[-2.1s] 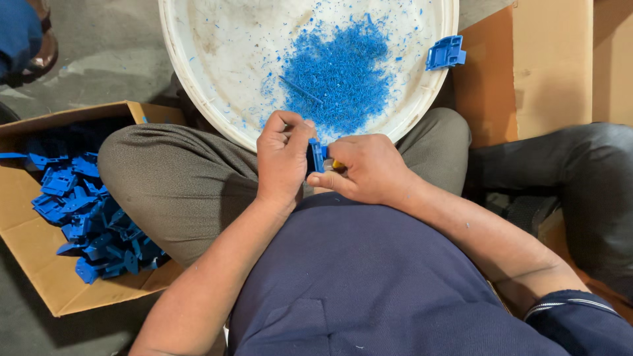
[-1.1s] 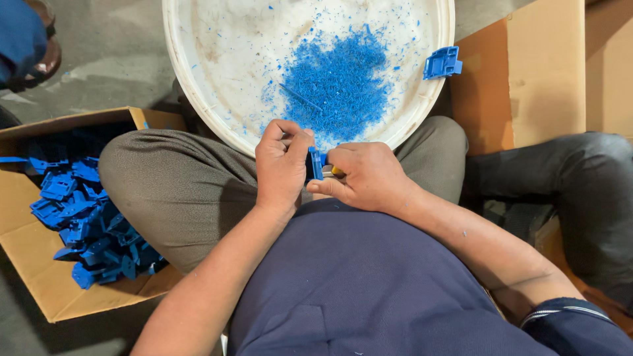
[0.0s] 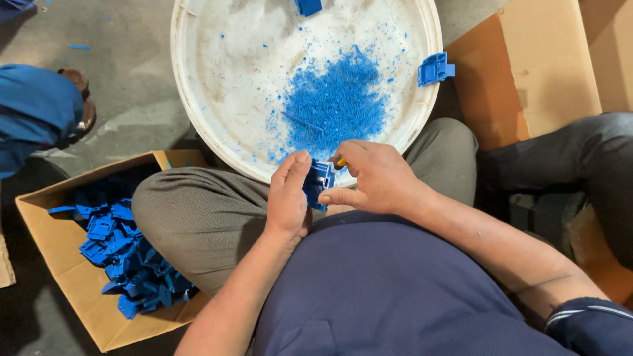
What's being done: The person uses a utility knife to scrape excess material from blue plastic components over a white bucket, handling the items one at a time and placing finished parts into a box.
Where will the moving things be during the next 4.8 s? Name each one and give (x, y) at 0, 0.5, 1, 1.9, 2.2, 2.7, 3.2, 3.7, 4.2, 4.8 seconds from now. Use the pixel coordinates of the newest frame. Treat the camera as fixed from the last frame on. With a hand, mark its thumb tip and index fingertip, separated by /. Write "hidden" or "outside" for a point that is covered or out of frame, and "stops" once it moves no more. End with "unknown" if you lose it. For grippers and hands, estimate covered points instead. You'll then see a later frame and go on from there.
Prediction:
blue plastic component: (318, 183) (318, 181) (318, 180) (312, 165) (313, 165) (308, 184) (309, 186) (313, 185) (307, 181) (315, 181)
yellow-handled utility knife: (340, 163) (338, 164) (335, 172) (340, 169) (341, 174) (327, 179) (330, 183) (329, 181) (332, 176) (335, 169)
left hand: (303, 151)/(308, 166) (305, 151)/(310, 165) (304, 150)/(312, 165) (310, 175)/(310, 174) (312, 174)/(311, 174) (296, 151)/(302, 164) (304, 154)/(305, 165) (308, 155)/(307, 168) (296, 156)/(302, 156) (308, 152)/(306, 169)
right hand: (320, 202)/(336, 162) (321, 211)/(338, 165) (317, 211)/(340, 175) (320, 185)/(348, 177) (321, 183)/(348, 180) (331, 176)/(322, 176) (327, 184)/(322, 180) (326, 187)/(322, 174) (346, 154)/(335, 148) (319, 213)/(334, 173)

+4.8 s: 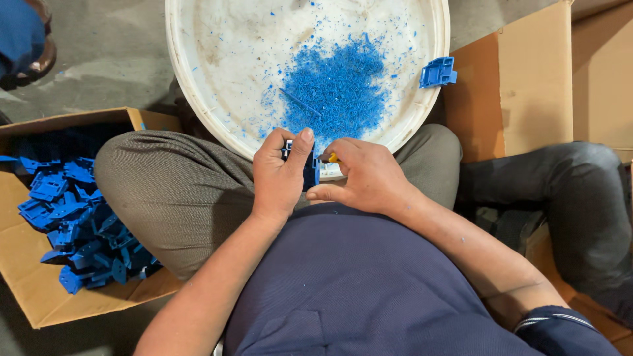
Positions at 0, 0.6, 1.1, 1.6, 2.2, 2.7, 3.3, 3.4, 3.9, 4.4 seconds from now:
blue plastic component: (311, 166) (310, 166) (309, 163) (310, 161) (311, 159) (311, 155) (311, 154) (311, 154) (312, 156) (331, 148)
yellow-handled utility knife: (332, 157) (330, 166) (330, 170) (332, 164) (334, 170) (336, 155) (334, 156) (333, 156) (336, 178) (364, 143)
left hand: (309, 135)/(302, 153) (304, 131)/(305, 151) (301, 125)/(303, 146) (296, 123)/(300, 144) (298, 123)/(300, 145) (302, 124)/(301, 134) (304, 125)/(300, 135) (306, 125)/(300, 134) (309, 128)/(302, 134) (335, 123)/(324, 117)
right hand: (310, 199)/(329, 162) (309, 201)/(329, 169) (310, 196)/(329, 173) (312, 195)/(337, 166) (311, 193)/(340, 173) (313, 180)/(338, 158) (312, 181)/(335, 157) (311, 182)/(336, 159) (314, 190)/(338, 187) (348, 153)/(359, 153)

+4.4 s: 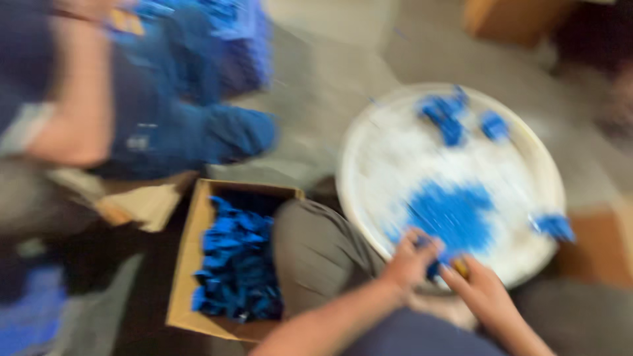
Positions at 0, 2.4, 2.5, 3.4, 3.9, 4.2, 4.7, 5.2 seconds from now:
blue plastic component: (431, 259) (427, 250) (427, 252) (410, 232) (415, 243) (420, 245) (411, 257) (412, 263)
yellow-handled utility knife: (460, 267) hidden hidden (438, 250) (428, 260) (427, 268) (437, 260) (434, 268)
left hand: (439, 239)/(429, 234) (427, 237)/(427, 243) (427, 236)/(427, 241) (401, 225)/(396, 217) (410, 239)/(404, 229) (415, 241)/(409, 232) (411, 233)/(407, 236) (415, 236)/(410, 236)

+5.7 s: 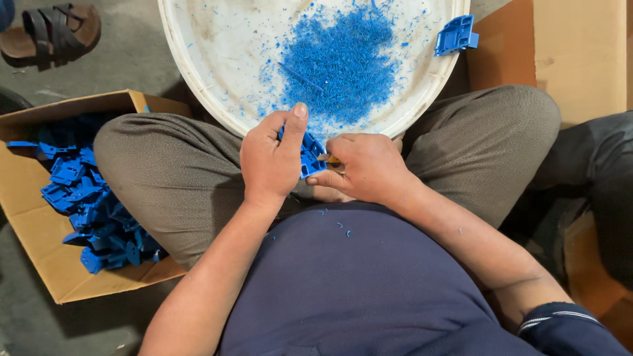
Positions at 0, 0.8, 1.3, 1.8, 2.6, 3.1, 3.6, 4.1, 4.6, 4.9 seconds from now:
blue plastic component: (311, 155) (317, 102) (326, 106) (331, 106) (325, 107) (312, 151) (312, 153) (312, 154) (311, 151) (310, 148)
yellow-handled utility knife: (332, 163) (358, 94) (369, 83) (370, 84) (360, 79) (330, 135) (329, 139) (329, 139) (331, 151) (331, 156)
left hand: (304, 107)/(302, 123) (312, 75)/(294, 63) (330, 87)/(311, 82) (328, 89)/(312, 92) (323, 84)/(315, 93) (305, 114)/(295, 140) (308, 117)/(297, 143) (308, 117)/(297, 140) stops
right hand: (310, 184)/(338, 162) (348, 101)/(351, 106) (360, 89)/(355, 92) (358, 93)/(355, 92) (351, 87)/(347, 88) (311, 180)/(323, 134) (311, 186)/(330, 141) (309, 182)/(331, 139) (308, 177)/(340, 156) (308, 173)/(342, 158)

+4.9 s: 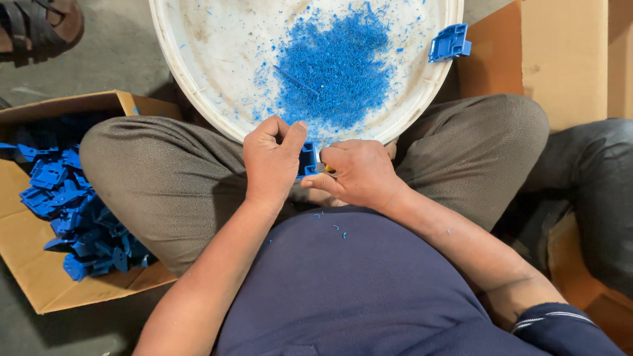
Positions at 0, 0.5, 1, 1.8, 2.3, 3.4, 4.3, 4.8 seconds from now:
blue plastic component: (307, 159) (304, 144) (307, 150) (306, 150) (306, 147) (307, 142) (300, 131) (302, 131)
yellow-handled utility knife: (328, 168) (336, 136) (326, 139) (326, 139) (323, 150) (325, 144) stops
left hand: (301, 124)/(289, 148) (288, 118)/(303, 128) (295, 118)/(306, 132) (296, 117)/(306, 132) (294, 116)/(297, 138) (293, 117)/(295, 138) (296, 135)/(287, 126) (298, 137)/(288, 128)
right hand: (304, 186)/(339, 171) (317, 146)/(329, 143) (299, 162)/(327, 142) (299, 159)/(328, 141) (302, 160)/(330, 161) (307, 158)/(331, 150) (300, 157)/(327, 148) (302, 157)/(327, 146)

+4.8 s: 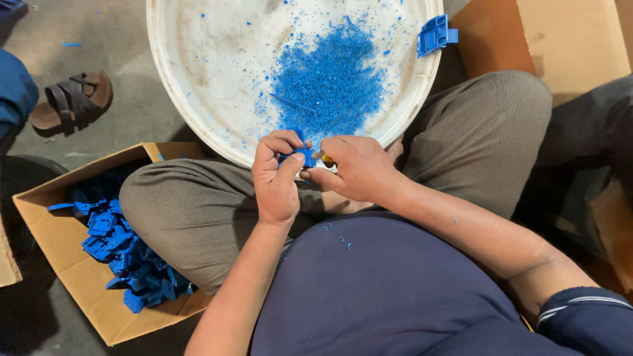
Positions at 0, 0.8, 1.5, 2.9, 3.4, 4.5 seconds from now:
blue plastic component: (303, 152) (302, 166) (307, 168) (306, 166) (307, 162) (299, 153)
left hand: (301, 158)/(289, 152) (283, 142)/(296, 151) (291, 139)/(299, 159) (291, 133)/(297, 155) (290, 129)/(298, 152) (270, 142)/(273, 137)
right hand: (307, 175)/(331, 161) (309, 185)/(328, 154) (308, 199)/(327, 159) (306, 198)/(333, 165) (305, 194)/(331, 167) (308, 175)/(337, 165)

